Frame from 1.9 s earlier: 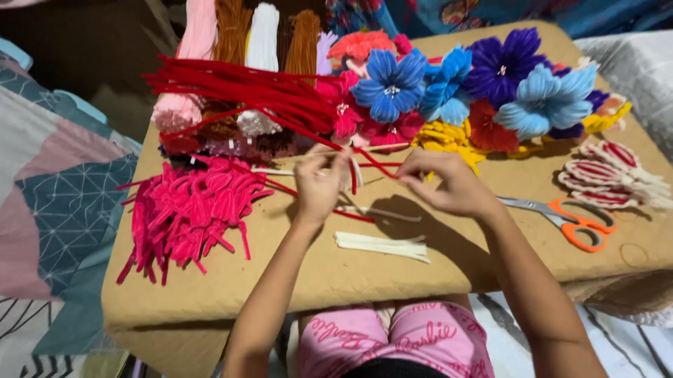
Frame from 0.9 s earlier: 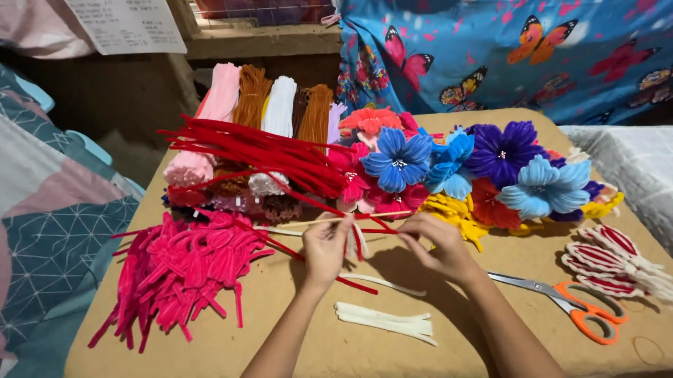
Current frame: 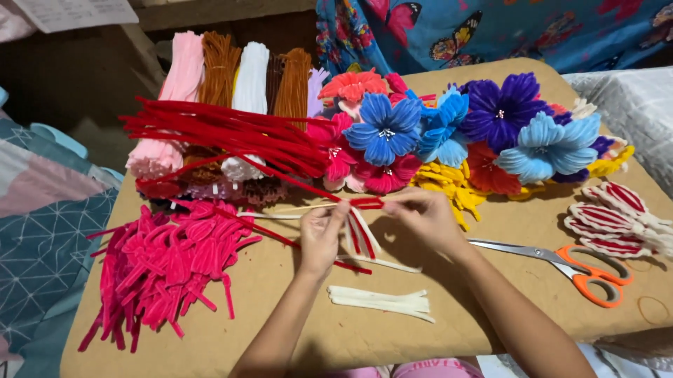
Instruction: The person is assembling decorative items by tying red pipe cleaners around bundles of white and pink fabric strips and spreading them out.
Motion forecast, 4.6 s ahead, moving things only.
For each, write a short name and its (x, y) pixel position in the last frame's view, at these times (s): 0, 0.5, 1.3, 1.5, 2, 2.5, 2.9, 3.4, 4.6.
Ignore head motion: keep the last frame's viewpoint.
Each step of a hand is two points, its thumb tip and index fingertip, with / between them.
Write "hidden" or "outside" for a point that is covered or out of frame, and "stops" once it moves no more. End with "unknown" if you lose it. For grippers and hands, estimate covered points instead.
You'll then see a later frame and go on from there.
red and white pipe cleaner petal: (357, 226) (360, 238) (359, 241) (360, 235) (357, 234) (374, 233) (385, 246) (388, 249) (392, 240)
thin wooden skewer: (342, 205) (358, 215) (360, 219) (363, 216) (354, 208) (372, 214) (383, 221) hidden hidden
left hand: (343, 209)/(348, 212) (357, 216)/(358, 221) (355, 222)/(356, 227) (355, 215)/(357, 215) (354, 213)/(354, 216) (372, 227)/(349, 200) (344, 217)/(339, 188) (368, 246)/(364, 241) (366, 242)/(368, 234)
right hand: (385, 213)/(383, 208) (396, 212)/(393, 210) (391, 215)/(393, 226) (397, 224)/(401, 233) (407, 196)/(401, 190) (378, 223)/(374, 216) (393, 228)/(390, 227) (387, 235)/(387, 236) (394, 231)/(390, 228)

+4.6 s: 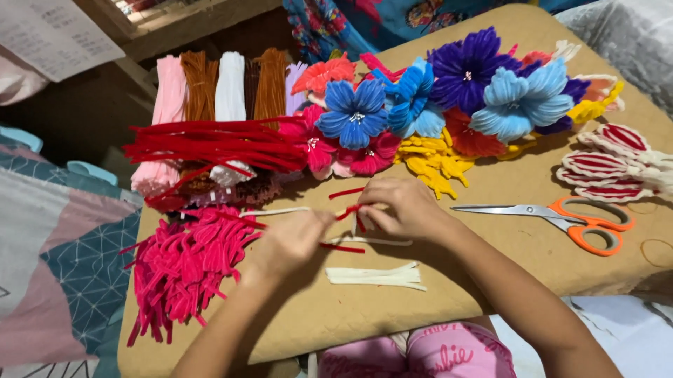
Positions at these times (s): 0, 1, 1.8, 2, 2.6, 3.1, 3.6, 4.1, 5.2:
red and white pipe cleaner petal: (360, 218) (358, 227) (359, 232) (355, 226) (362, 229) (359, 209) (348, 209) (291, 197) (371, 222)
thin wooden skewer: hidden (324, 228) (318, 255) hidden hidden hidden (311, 197) (368, 164) (352, 192)
left hand: (332, 223)/(335, 216) (325, 207)/(322, 205) (326, 223)/(323, 221) (335, 218)/(335, 221) (338, 214)/(340, 219) (362, 198)/(346, 188) (346, 192)/(346, 189) (273, 184)/(280, 181) (351, 207)/(349, 193)
right hand: (362, 209)/(360, 207) (357, 213)/(351, 213) (362, 221)/(358, 219) (359, 205)/(357, 205) (368, 208)/(362, 208) (361, 193)/(360, 184) (377, 185)/(372, 182) (429, 158)/(432, 155) (373, 206)/(375, 206)

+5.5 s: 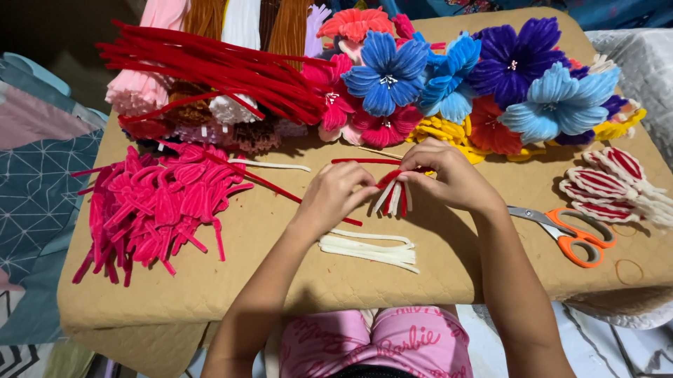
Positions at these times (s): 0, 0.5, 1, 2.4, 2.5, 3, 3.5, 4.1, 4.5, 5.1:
red and white pipe cleaner petal: (393, 193) (416, 173) (399, 192) (380, 198) (375, 196) (343, 164) (357, 181) (373, 189) (370, 198) (375, 222)
left hand: (377, 192)/(373, 188) (376, 205)/(373, 204) (382, 212)/(367, 180) (377, 192)/(379, 183) (371, 185)/(372, 178) (322, 142)/(325, 143) (363, 165)/(356, 152) (375, 176)/(372, 153) (380, 202)/(384, 209) (395, 226)/(403, 237)
right hand: (401, 178)/(402, 177) (425, 146)/(426, 148) (409, 169)/(408, 168) (404, 166)/(409, 159) (400, 165)/(407, 160) (392, 166)/(397, 164) (394, 173)/(391, 150) (379, 176)/(381, 175) (377, 180)/(376, 178) (381, 199)/(370, 196)

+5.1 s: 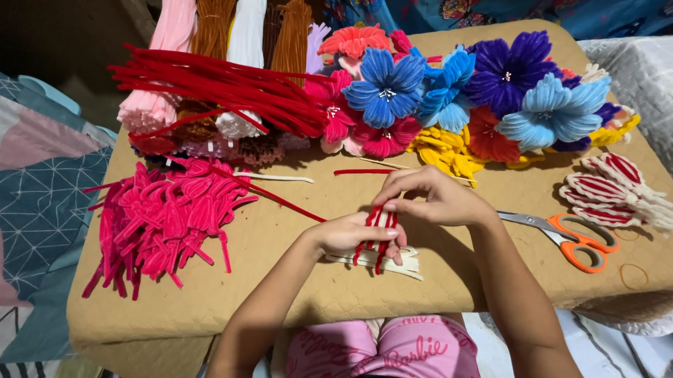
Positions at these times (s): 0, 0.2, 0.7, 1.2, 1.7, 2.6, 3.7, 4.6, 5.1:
red and white pipe cleaner petal: (379, 231) (382, 230) (342, 183) (344, 189) (331, 184) (332, 193) (353, 253) (378, 237) (381, 235)
left hand: (398, 235)/(406, 246) (402, 246)/(412, 252) (355, 170)/(375, 151) (362, 178)/(374, 148) (342, 168)/(345, 134) (351, 180)/(360, 139) (367, 252)/(362, 259) (370, 256)/(369, 250) (377, 244)/(371, 245)
right hand: (384, 208)/(373, 206) (386, 205)/(379, 205) (378, 180)/(380, 167) (374, 183)/(369, 179) (351, 204)/(353, 169) (368, 197)/(365, 194) (378, 243)/(383, 246) (379, 229)/(381, 230) (386, 231)/(387, 229)

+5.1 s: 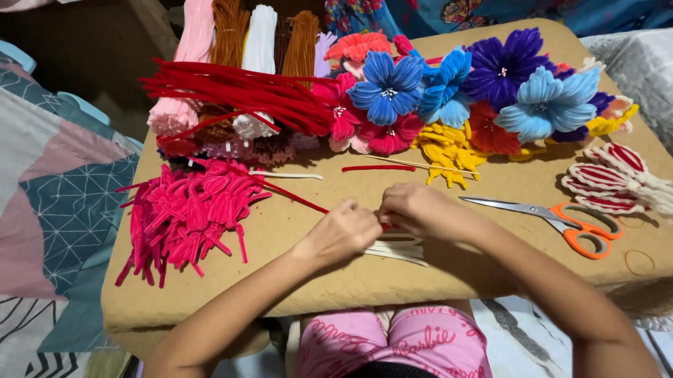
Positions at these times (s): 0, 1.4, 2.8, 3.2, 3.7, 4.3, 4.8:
red and white pipe cleaner petal: (383, 224) (398, 171) (476, 162) stops
short red pipe cleaner: (379, 167) (379, 167) (379, 167) (371, 161) (357, 167) (333, 155) (336, 155)
left hand: (379, 231)/(374, 233) (387, 172)/(364, 131) (327, 144)/(331, 136) (334, 145)/(338, 136) (335, 149)/(339, 146) (295, 143)/(299, 138) (299, 141)/(303, 135)
right hand: (387, 219)/(388, 217) (406, 185)/(402, 195) (371, 180)/(369, 174) (372, 160)/(369, 158) (359, 174)/(357, 169) (363, 174)/(362, 171) (367, 174)/(364, 170)

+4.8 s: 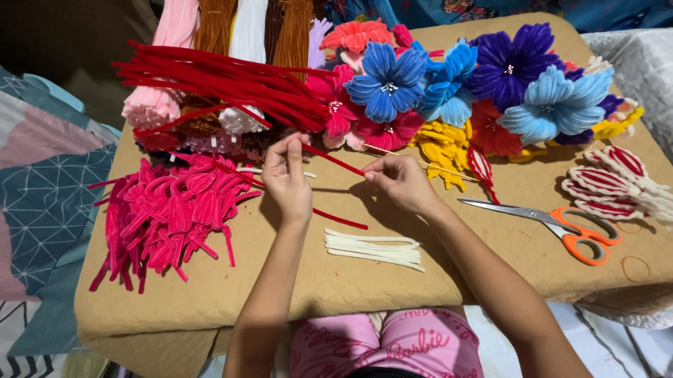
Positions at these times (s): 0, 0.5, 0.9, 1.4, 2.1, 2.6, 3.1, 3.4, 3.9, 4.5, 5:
short red pipe cleaner: (334, 160) (370, 195) (370, 195) (370, 195) (370, 195) (370, 195) (370, 195) (370, 195) (370, 195) (366, 182) (360, 174)
short white pipe cleaner: (371, 237) (370, 238) (368, 174) (365, 185) (330, 154) (341, 144) (373, 184) (363, 162) (351, 158) (324, 176) (313, 165)
left hand: (293, 141)/(298, 135) (307, 142)/(297, 123) (316, 150)/(330, 157) (334, 148)/(334, 141) (277, 142)/(278, 132) (284, 138)/(288, 129) (374, 169)/(373, 164) (353, 155)/(353, 152) (327, 149)/(332, 148) (304, 148)/(306, 143) (332, 150)/(332, 146)
right hand: (365, 178)/(362, 173) (378, 241)/(378, 238) (374, 188)/(371, 188) (374, 195)/(368, 193) (373, 173)/(373, 169) (390, 151)/(390, 145) (373, 169)/(378, 136) (369, 169)/(369, 157) (366, 168)/(367, 162) (374, 185)/(376, 183) (360, 183)/(359, 181)

